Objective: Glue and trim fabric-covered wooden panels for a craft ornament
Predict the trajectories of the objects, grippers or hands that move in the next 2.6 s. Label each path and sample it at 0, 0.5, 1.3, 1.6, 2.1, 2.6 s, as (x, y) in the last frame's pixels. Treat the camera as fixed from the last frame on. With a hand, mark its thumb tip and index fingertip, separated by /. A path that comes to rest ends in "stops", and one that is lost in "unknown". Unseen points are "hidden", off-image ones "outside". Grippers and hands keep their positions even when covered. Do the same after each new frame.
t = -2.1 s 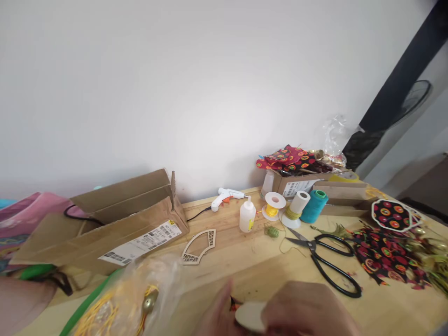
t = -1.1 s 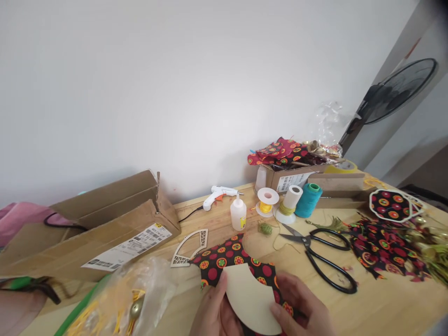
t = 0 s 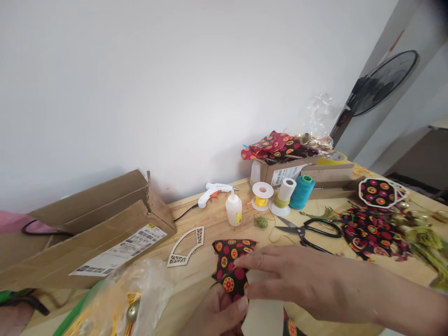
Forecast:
plain fan-shaped wooden panel: (264, 308) (262, 296) (259, 286) (253, 281) (228, 287) (242, 287)
black fabric piece with red and orange circles: (234, 271) (234, 266) (228, 265) (224, 265) (208, 255) (209, 277)
left hand: (249, 290)/(254, 274) (248, 274)/(246, 272) (231, 266)/(252, 260) (239, 271)/(234, 250) unknown
right hand: (280, 285)/(243, 288) (271, 294)/(268, 289) (262, 271)/(258, 271) (269, 259)/(266, 257) (251, 294)/(232, 280) (255, 286)/(247, 278)

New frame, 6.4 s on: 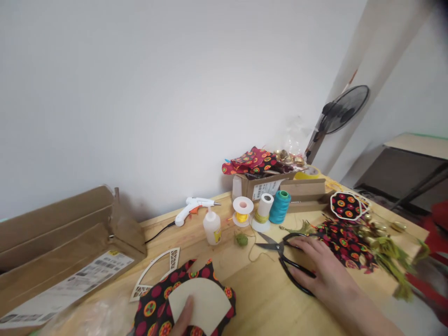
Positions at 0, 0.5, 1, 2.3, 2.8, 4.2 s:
plain fan-shaped wooden panel: hidden (204, 299) (216, 296) (212, 308) (212, 308) (212, 304)
black fabric piece with red and orange circles: hidden (170, 304) (181, 299) (174, 301) (174, 297) (174, 294)
black-handled scissors: (288, 255) (308, 265) (268, 283) (247, 289) stops
right hand: (289, 266)/(283, 248) (318, 276)/(308, 251) (243, 305)/(248, 268) (236, 303)/(232, 270) (235, 304)/(230, 271) (235, 298)/(234, 269)

